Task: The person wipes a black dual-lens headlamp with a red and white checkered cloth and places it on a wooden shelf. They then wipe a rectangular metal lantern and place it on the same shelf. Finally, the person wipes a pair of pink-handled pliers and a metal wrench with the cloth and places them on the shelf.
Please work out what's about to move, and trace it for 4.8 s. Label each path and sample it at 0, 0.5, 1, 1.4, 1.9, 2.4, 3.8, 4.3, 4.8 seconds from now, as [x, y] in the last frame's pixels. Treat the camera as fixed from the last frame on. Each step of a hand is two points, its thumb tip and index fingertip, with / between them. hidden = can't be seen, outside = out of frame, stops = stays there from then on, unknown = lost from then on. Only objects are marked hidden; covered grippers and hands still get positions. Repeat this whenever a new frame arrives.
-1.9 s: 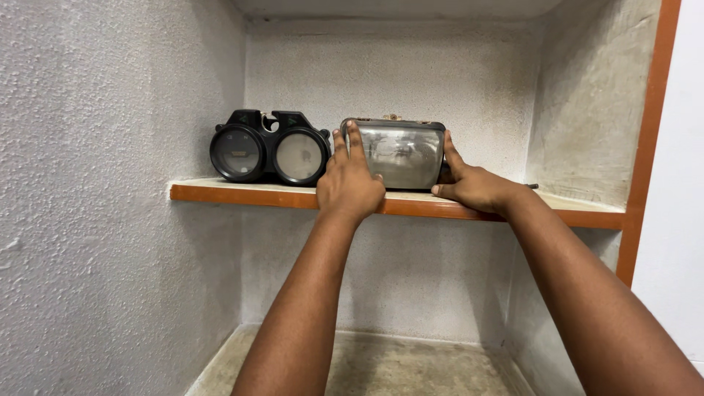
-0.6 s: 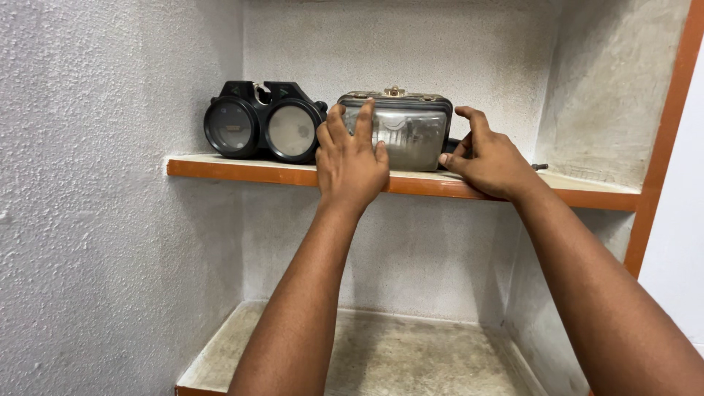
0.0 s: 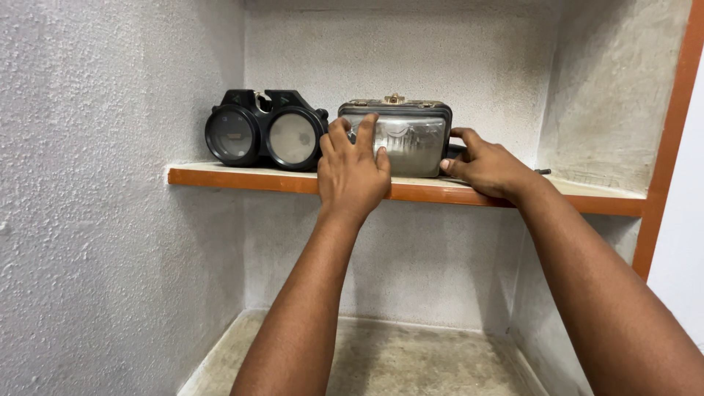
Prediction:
left hand: [380, 151]/[367, 117] [381, 148]/[370, 118] [392, 160]/[375, 136] [394, 195]/[373, 166] [479, 311]/[451, 261] outside outside outside outside
right hand: [442, 163]/[458, 136] [441, 163]/[456, 147] [449, 158]/[445, 151] [475, 227]/[473, 192] outside outside outside outside outside

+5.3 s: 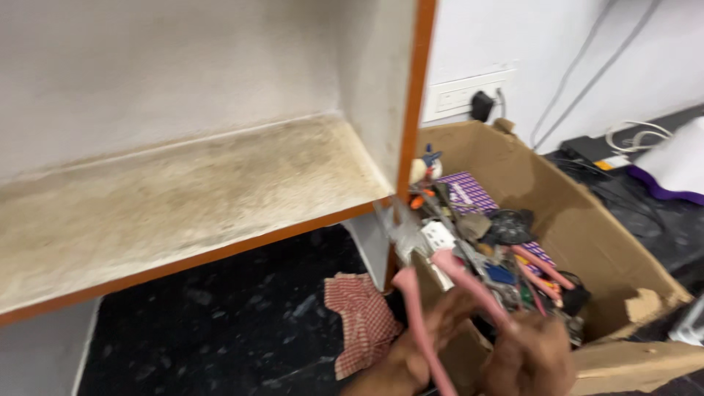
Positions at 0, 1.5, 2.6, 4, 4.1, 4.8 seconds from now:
pink-handled pliers: [429, 280] [288, 310] [291, 310] stops
red and white checkered cloth: [360, 321] [370, 294] [351, 308] [353, 293] [346, 301] [340, 308]
left hand: [402, 334]/[458, 277] [289, 341]/[269, 310] [293, 336]/[273, 309] [292, 331]/[274, 307] [292, 331]/[275, 307] [271, 350]/[250, 325]
right hand: [516, 320]/[516, 311] [346, 295]/[351, 276] [336, 291]/[338, 284] [332, 281]/[335, 276] [327, 295]/[329, 286] [315, 294]/[318, 287]

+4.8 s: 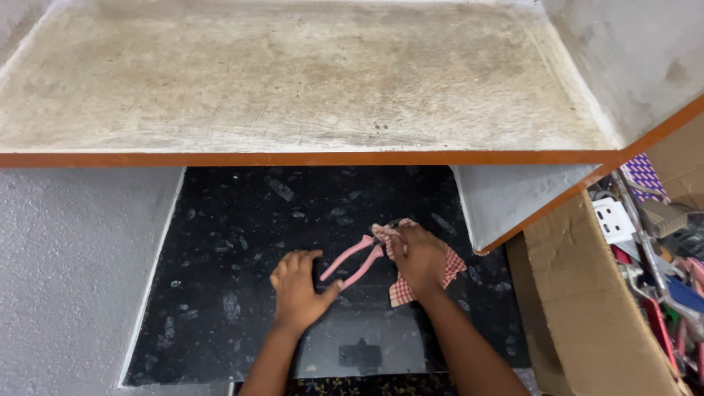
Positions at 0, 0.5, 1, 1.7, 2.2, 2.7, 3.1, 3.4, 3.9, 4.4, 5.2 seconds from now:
pink-handled pliers: [368, 249] [363, 248] [368, 245] [356, 247] [366, 240] [366, 242] [368, 242] [368, 242] [360, 249] [360, 249] [354, 247]
red and white checkered cloth: [419, 260] [412, 261] [391, 300] [392, 256] [357, 276] [416, 257] [432, 256] [445, 254] [442, 253] [439, 252] [405, 260]
left hand: [339, 283]/[319, 251] [349, 303]/[326, 266] [344, 299]/[328, 266] [331, 271]/[316, 247] [317, 274]/[306, 239] [331, 272]/[314, 242] [330, 269]/[315, 243] [331, 268]/[315, 244] [314, 260]/[311, 259] [330, 275]/[311, 245] [332, 274]/[310, 247]
right hand: [396, 237]/[400, 230] [385, 245]/[385, 233] [361, 295]/[350, 280] [363, 232]/[366, 225] [319, 263]/[313, 252] [402, 232]/[403, 216] [404, 247]/[396, 225] [414, 244]/[412, 219] [403, 242]/[403, 227] [403, 241]/[404, 227] [372, 253]/[377, 225]

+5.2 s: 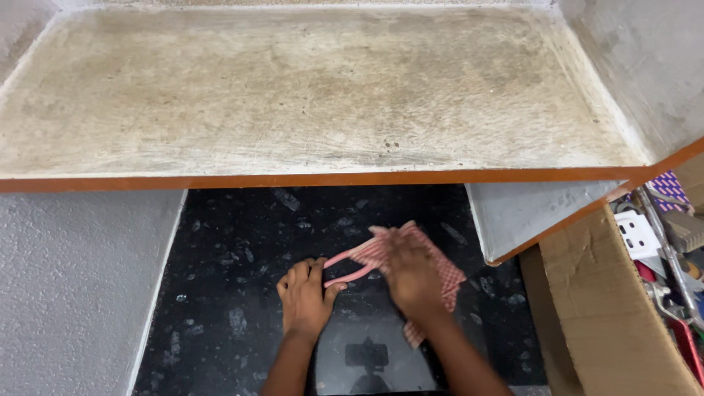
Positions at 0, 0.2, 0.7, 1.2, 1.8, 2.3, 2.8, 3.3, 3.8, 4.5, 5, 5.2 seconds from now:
red and white checkered cloth: [419, 271] [458, 262] [385, 279] [360, 311] [375, 310] [405, 293] [381, 283] [438, 264] [433, 298] [370, 296] [403, 279] [388, 287]
left hand: [344, 285]/[322, 257] [344, 284]/[322, 256] [342, 287]/[314, 246] [328, 288]/[309, 243] [333, 289]/[313, 246] [340, 287]/[324, 255] [338, 287]/[326, 259] [340, 286]/[325, 255] [340, 285]/[325, 255] [329, 288]/[315, 246] stops
right hand: [385, 264]/[389, 235] [429, 244]/[430, 225] [373, 256]/[369, 238] [334, 286]/[321, 277] [335, 285]/[327, 268] [403, 264]/[393, 245] [342, 284]/[339, 253] [407, 251]/[409, 224] [409, 299]/[397, 281] [334, 295]/[324, 275] [377, 278]/[363, 261] [361, 291]/[346, 270]

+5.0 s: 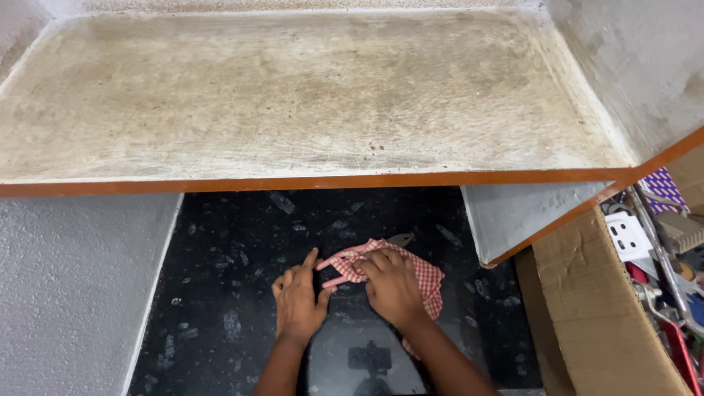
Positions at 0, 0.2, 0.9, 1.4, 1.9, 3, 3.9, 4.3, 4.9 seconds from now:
pink-handled pliers: [366, 254] [371, 252] [369, 255] [365, 251] [361, 250] [366, 266] [401, 306] [350, 333] [315, 368]
red and white checkered cloth: [398, 283] [383, 291] [421, 278] [434, 253] [440, 250] [447, 266] stops
left hand: [332, 290]/[314, 249] [328, 291]/[312, 248] [331, 289]/[323, 257] [331, 283]/[324, 259] [326, 277]/[322, 259] [343, 296]/[334, 284] [407, 349]/[408, 334] [344, 389]/[365, 351] outside
right hand: [371, 281]/[357, 265] [355, 295]/[340, 274] [397, 265]/[396, 242] [409, 246]/[404, 226] [427, 263]/[427, 245] [379, 282]/[371, 263] [423, 335]/[409, 297] [370, 373]/[370, 331] outside/[359, 366]

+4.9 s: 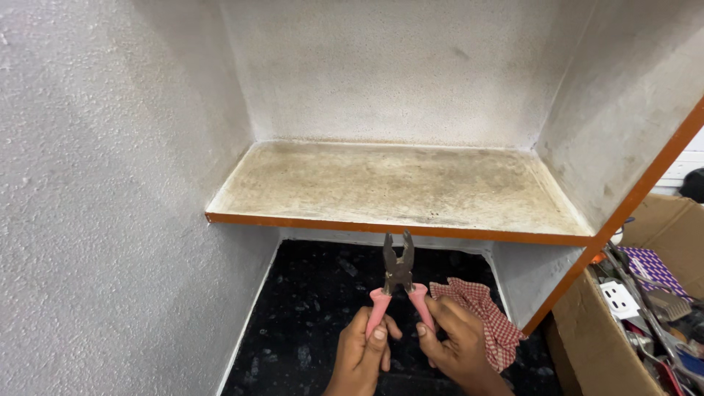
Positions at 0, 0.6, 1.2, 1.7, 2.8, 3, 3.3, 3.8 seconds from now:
pink-handled pliers: [399, 297] [402, 299] [402, 297] [397, 294] [293, 229] [272, 188] [262, 168] [260, 171]
left hand: [380, 322]/[393, 325] [387, 327]/[395, 328] [395, 322]/[408, 307] [387, 319]/[404, 318] [305, 252]/[285, 240] [279, 214]/[261, 198] [274, 183]/[253, 163] [268, 180]/[251, 171]
right hand: [419, 323]/[422, 298] [423, 324]/[426, 301] [412, 324]/[417, 298] [410, 321]/[413, 295] [409, 195]/[419, 183] stops

